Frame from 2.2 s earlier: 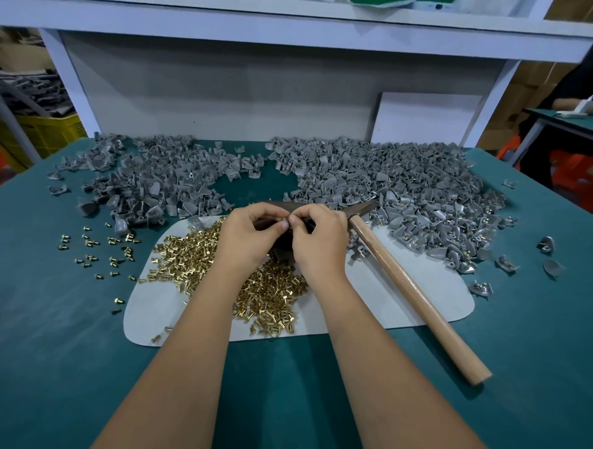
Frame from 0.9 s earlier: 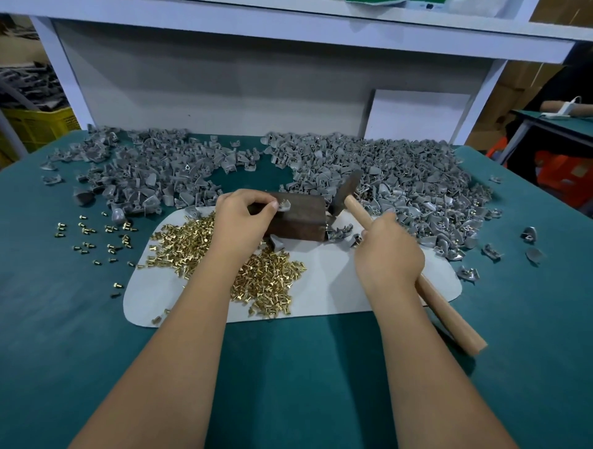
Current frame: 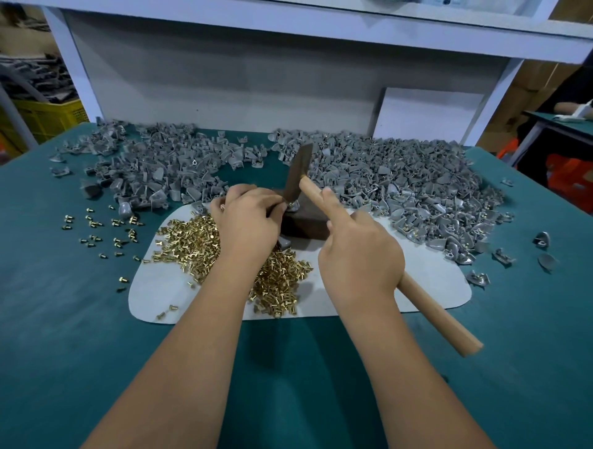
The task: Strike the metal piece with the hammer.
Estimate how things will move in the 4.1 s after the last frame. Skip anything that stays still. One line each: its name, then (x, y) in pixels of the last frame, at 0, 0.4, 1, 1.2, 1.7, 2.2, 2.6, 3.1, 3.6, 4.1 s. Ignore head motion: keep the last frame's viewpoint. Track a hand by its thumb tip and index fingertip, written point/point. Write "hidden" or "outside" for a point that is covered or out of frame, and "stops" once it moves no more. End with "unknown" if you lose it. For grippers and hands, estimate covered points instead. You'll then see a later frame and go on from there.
wooden-handled hammer: (375, 259) (376, 259) (379, 255) (382, 245) (378, 249) (381, 238) (381, 229) (381, 252) (421, 265) (410, 277)
left hand: (280, 198)/(281, 198) (277, 198)/(279, 199) (277, 198)/(281, 202) (278, 198)/(283, 203) (277, 199)/(280, 203) (277, 199)/(282, 203) (278, 198)/(282, 201) (280, 199)/(286, 201) (284, 200)/(292, 205) (288, 201)/(295, 202)
right hand: (334, 236)/(330, 191) (340, 237)/(333, 190) (344, 235)/(337, 183) (350, 230)/(348, 176) (345, 237)/(332, 189) (351, 224)/(347, 175) (350, 223)/(345, 172) (343, 225)/(330, 179) (389, 226)/(393, 198) (371, 241)/(379, 232)

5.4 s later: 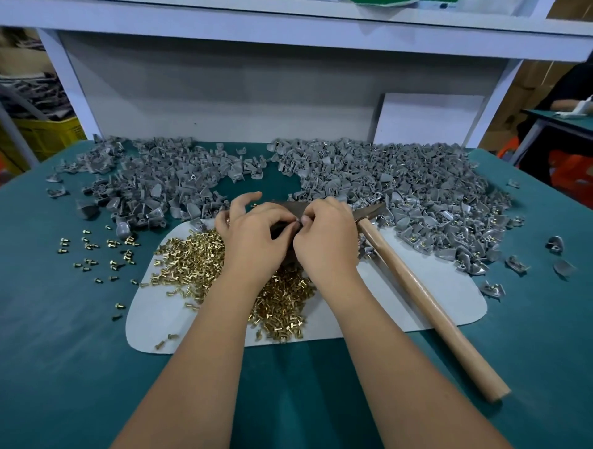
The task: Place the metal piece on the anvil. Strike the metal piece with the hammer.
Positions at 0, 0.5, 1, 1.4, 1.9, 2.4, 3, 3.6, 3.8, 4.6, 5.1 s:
wooden-handled hammer: (418, 294) (418, 294) (420, 281) (430, 275) (415, 253) (412, 249) (414, 252) (419, 283) (419, 282) (421, 280) (409, 251)
right hand: (310, 216)/(305, 220) (312, 218)/(304, 219) (375, 215)/(383, 218) (393, 241)/(407, 237) (358, 211)/(346, 174) (359, 207)/(340, 167) (379, 204)/(372, 182) (359, 234)/(355, 219) (339, 234)/(333, 216) (390, 245)/(400, 244) (372, 209)/(373, 205)

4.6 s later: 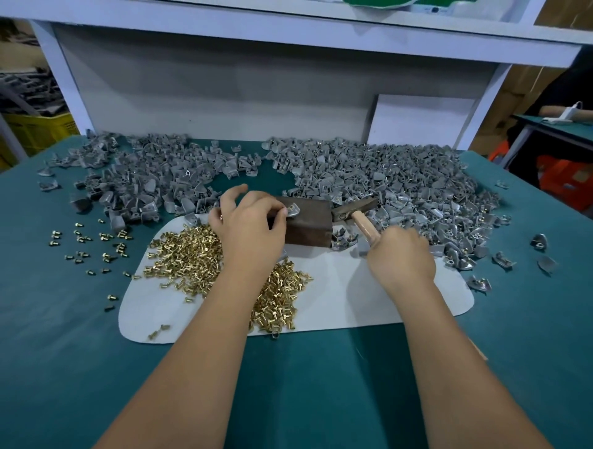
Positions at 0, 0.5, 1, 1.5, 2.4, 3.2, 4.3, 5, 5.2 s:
wooden-handled hammer: (410, 273) (397, 243) (381, 258) (385, 261) (422, 274) (418, 286) stops
small grey metal piece: (292, 210) (293, 212) (293, 214) (293, 212) (292, 213) (302, 221) (315, 233) (311, 233) (305, 219)
left hand: (282, 208)/(283, 210) (283, 209)/(284, 211) (281, 208)/(280, 206) (279, 208)/(279, 206) (282, 210)/(286, 215) (296, 215)/(301, 224) (309, 228)/(313, 235) (308, 222)/(312, 230) (286, 199)/(298, 201)
right hand: (380, 241)/(390, 240) (363, 203)/(364, 200) (337, 226)/(322, 176) (340, 233)/(326, 177) (383, 230)/(388, 195) (351, 241)/(348, 229) (319, 237)/(318, 223) (307, 241)/(312, 231) (298, 222)/(302, 213)

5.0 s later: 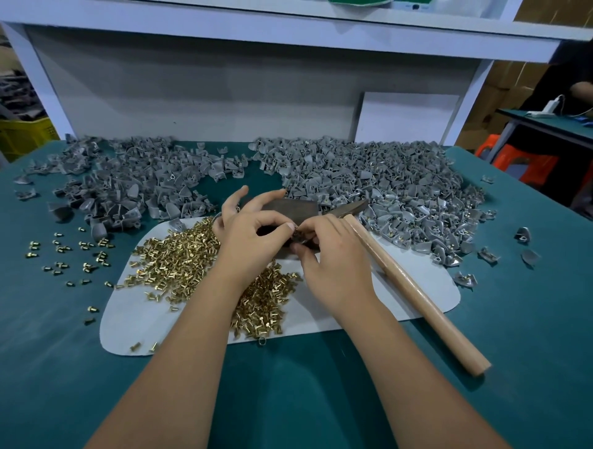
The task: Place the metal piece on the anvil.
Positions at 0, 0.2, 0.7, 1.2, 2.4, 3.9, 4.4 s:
small grey metal piece: (297, 234) (291, 221) hidden hidden hidden hidden hidden
small grey metal piece: hidden hidden hidden hidden (259, 208) (260, 210) (280, 215)
left hand: (294, 223)/(298, 231) (270, 201)/(282, 203) (260, 201)/(272, 199) (204, 213)/(222, 192) (259, 207)/(258, 200) (250, 198)/(254, 192) (282, 213)/(285, 206)
right hand: (294, 242)/(298, 233) (284, 224)/(288, 214) (281, 211)/(288, 183) (255, 239)/(246, 231) (231, 270)/(237, 262) (286, 219)/(276, 213) (282, 215)/(292, 178)

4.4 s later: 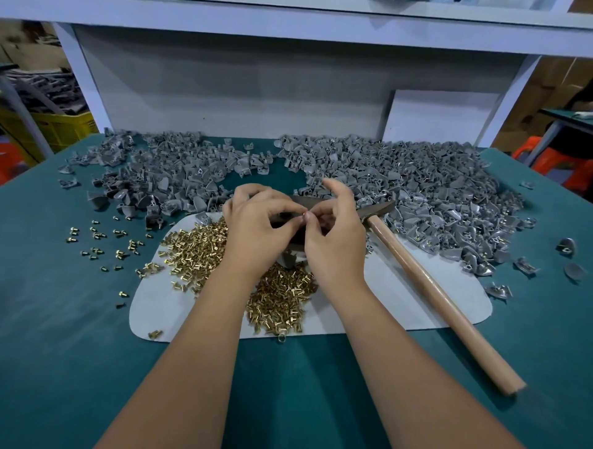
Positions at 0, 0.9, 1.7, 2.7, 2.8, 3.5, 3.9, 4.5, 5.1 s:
small grey metal piece: (305, 215) (284, 208) (294, 213) (290, 215) stops
left hand: (306, 212)/(311, 205) (266, 207)/(274, 189) (291, 211)/(292, 209) (292, 218)/(295, 216) (290, 216)/(294, 214) stops
right hand: (306, 214)/(319, 177) (306, 193)/(299, 194) (301, 209)/(296, 210) (298, 210)/(293, 211) stops

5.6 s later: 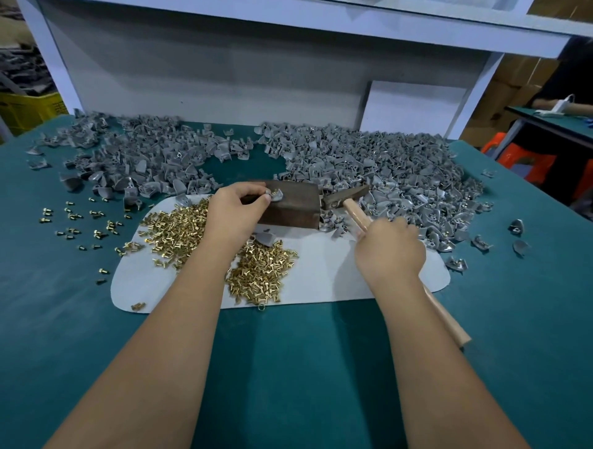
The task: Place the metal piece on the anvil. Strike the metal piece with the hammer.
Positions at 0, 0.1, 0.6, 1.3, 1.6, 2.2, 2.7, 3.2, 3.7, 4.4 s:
wooden-handled hammer: (399, 262) (397, 262) (376, 224) (365, 229) (365, 225) (357, 233) (367, 228) (353, 234) (371, 232) (390, 263)
right hand: (362, 232)/(382, 231) (365, 231)/(383, 225) (339, 190)/(327, 144) (328, 201)/(307, 163) (324, 200)/(302, 158) (324, 205)/(296, 150) (329, 204)/(308, 160) (320, 209)/(300, 154) (345, 204)/(332, 152) (351, 213)/(358, 208)

